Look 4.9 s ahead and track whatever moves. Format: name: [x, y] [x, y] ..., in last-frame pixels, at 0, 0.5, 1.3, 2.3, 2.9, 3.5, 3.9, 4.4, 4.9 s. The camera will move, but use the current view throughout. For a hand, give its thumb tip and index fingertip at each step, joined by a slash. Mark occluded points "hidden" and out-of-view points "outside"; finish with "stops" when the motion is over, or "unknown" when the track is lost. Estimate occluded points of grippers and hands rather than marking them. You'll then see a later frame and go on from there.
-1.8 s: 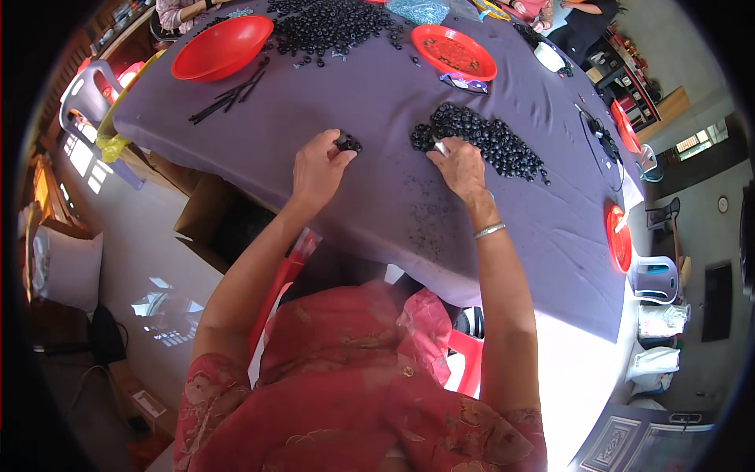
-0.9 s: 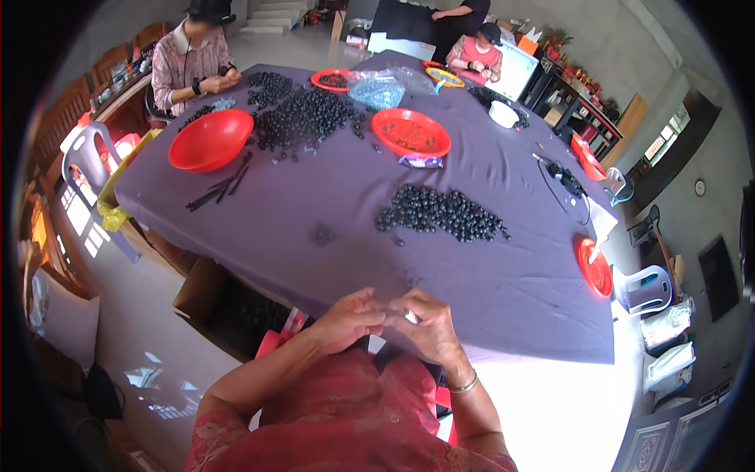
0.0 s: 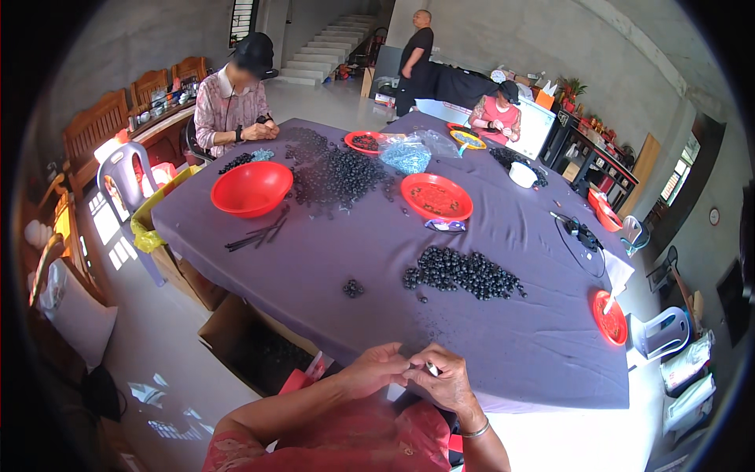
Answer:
small metal clipper with turquoise handle: [432, 369] [433, 364] [436, 364] [414, 363] [442, 341] [426, 367] [445, 299] [429, 330] [436, 359]
small black bead: hidden hidden hidden [405, 352] [414, 375] [408, 365] [361, 302] hidden hidden
small black bead: [422, 300] [422, 300] [422, 300] [422, 300] [422, 300] [422, 300] [422, 300] [409, 328] [413, 355]
left hand: [405, 363]/[409, 355] [406, 358]/[408, 354] [403, 359]/[408, 353] [397, 347]/[403, 341] [409, 368]/[413, 365] [403, 360]/[407, 355] [363, 310]/[359, 304] [399, 325]/[397, 321] [408, 355]/[410, 345]
right hand: [407, 372]/[413, 364] [407, 369]/[414, 362] [412, 364]/[415, 362] [405, 368]/[412, 355] [433, 342]/[437, 340] [402, 369]/[406, 363] [432, 306]/[442, 303] [409, 334]/[415, 322] [404, 367]/[413, 354]

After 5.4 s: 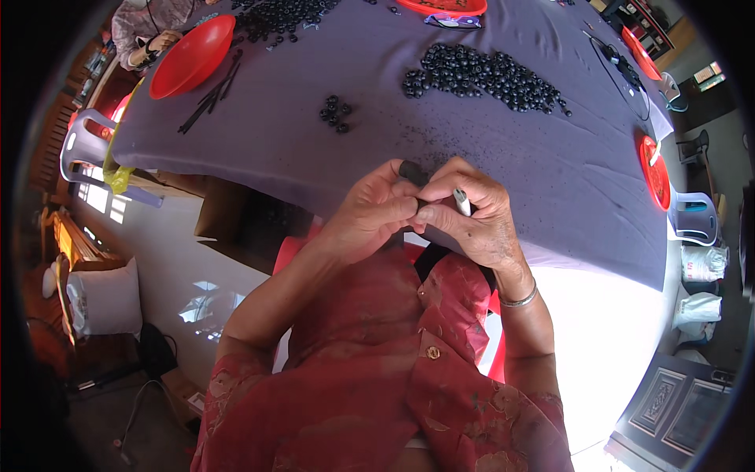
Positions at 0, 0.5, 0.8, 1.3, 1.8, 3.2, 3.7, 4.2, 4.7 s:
small metal clipper with turquoise handle: [462, 202] [433, 207] [427, 204] [437, 206] [446, 207] [459, 189] [457, 209] [461, 197] [430, 210]
small black bead: [420, 204] [410, 191] [411, 194] [417, 209] [415, 206] [318, 136] stops
small black bead: hidden hidden hidden hidden hidden [425, 182] [427, 206] [419, 207] [407, 193]
left hand: [415, 200]/[417, 178] [402, 186]/[400, 170] [400, 188]/[399, 170] [414, 205]/[415, 178] [411, 202]/[415, 181] [409, 172]/[420, 165] [417, 197]/[424, 182] [414, 202]/[418, 183] [399, 192]/[399, 181]
right hand: [417, 217]/[424, 201] [420, 209]/[429, 202] [415, 211]/[426, 205] [461, 163]/[457, 174] [410, 216]/[417, 206] [416, 194]/[428, 174] [415, 217]/[428, 200] [422, 207]/[424, 203] [412, 218]/[424, 207]

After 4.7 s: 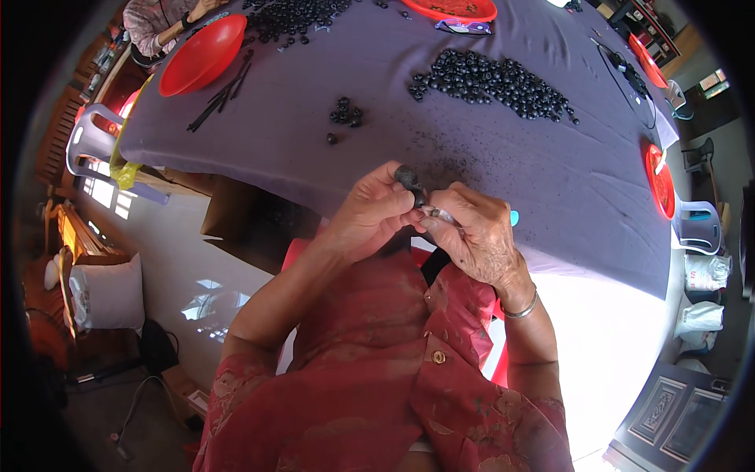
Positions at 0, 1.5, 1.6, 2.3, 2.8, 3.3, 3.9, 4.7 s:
small metal clipper with turquoise handle: [441, 215] [451, 201] [446, 180] [435, 90] [478, 183] [467, 196] [465, 191] [437, 193]
small black bead: [419, 197] [418, 213] [415, 197] [358, 117] hidden hidden hidden hidden
small black bead: hidden hidden hidden [414, 89] [433, 178] [430, 196] [426, 193] [419, 178]
left hand: [412, 195]/[412, 185] [415, 203]/[419, 192] [410, 188]/[414, 182] [352, 123]/[339, 118] [426, 177]/[431, 166] [421, 189]/[429, 171] [419, 187]/[425, 177] [406, 173]/[412, 167]
right hand: [423, 222]/[435, 212] [419, 205]/[417, 209] [417, 182]/[416, 194] [417, 107]/[431, 102] [430, 189]/[437, 172] [423, 209]/[433, 189] [427, 200]/[430, 192] [421, 202]/[433, 189]

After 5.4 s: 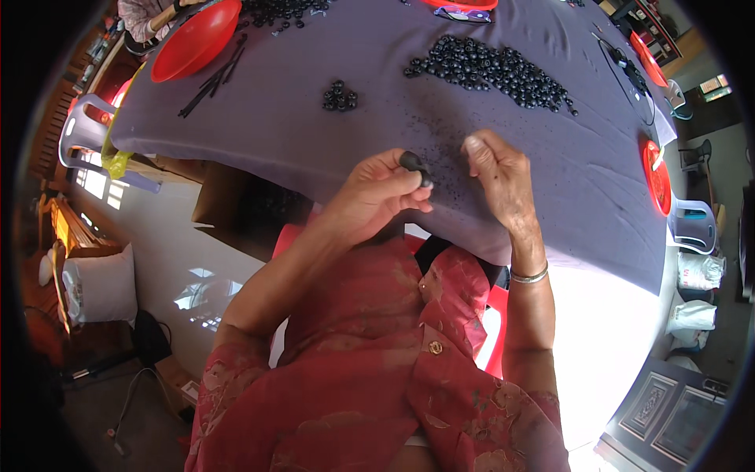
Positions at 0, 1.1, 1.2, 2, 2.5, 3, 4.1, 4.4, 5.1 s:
small metal clipper with turquoise handle: [472, 145] [492, 146] [491, 145] [506, 141] [464, 90] [414, 72] [477, 190] [471, 194] [472, 180]
small black bead: [425, 179] [342, 128] [335, 124] hidden hidden hidden hidden hidden hidden
small black bead: hidden hidden hidden hidden hidden hidden [442, 188] [441, 190] [432, 173]
left hand: [420, 178]/[420, 177] [395, 128]/[384, 109] [445, 166]/[441, 143] [375, 157]/[366, 135] [334, 125]/[330, 113] [366, 136]/[355, 118] [435, 186]/[446, 159] [433, 185]/[444, 164] [424, 171]/[430, 160]
right hand: [469, 138]/[466, 149] [465, 152]/[478, 138] [467, 151]/[481, 134] [491, 146]/[502, 132] [452, 96]/[457, 89] [410, 84]/[417, 77] [436, 206]/[436, 182] [430, 202]/[441, 181] [459, 179]/[459, 174]

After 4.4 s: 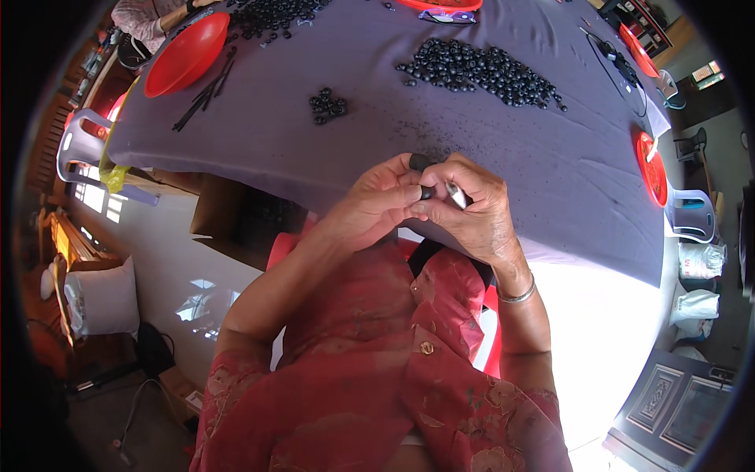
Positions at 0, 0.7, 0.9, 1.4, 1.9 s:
small metal clipper with turquoise handle: [455, 195] [456, 181] [431, 192] [437, 190] [467, 153]
small black bead: [426, 192] [416, 176] [413, 175] [416, 178] [423, 190]
left hand: [417, 188]/[427, 166] [407, 175]/[414, 163] [403, 170]/[405, 162] [405, 171]/[407, 170] [420, 185]/[419, 180]
right hand: [416, 205]/[424, 183] [442, 181]/[443, 176] [419, 198]/[429, 186] [418, 196]/[429, 186] [461, 160]/[467, 161]

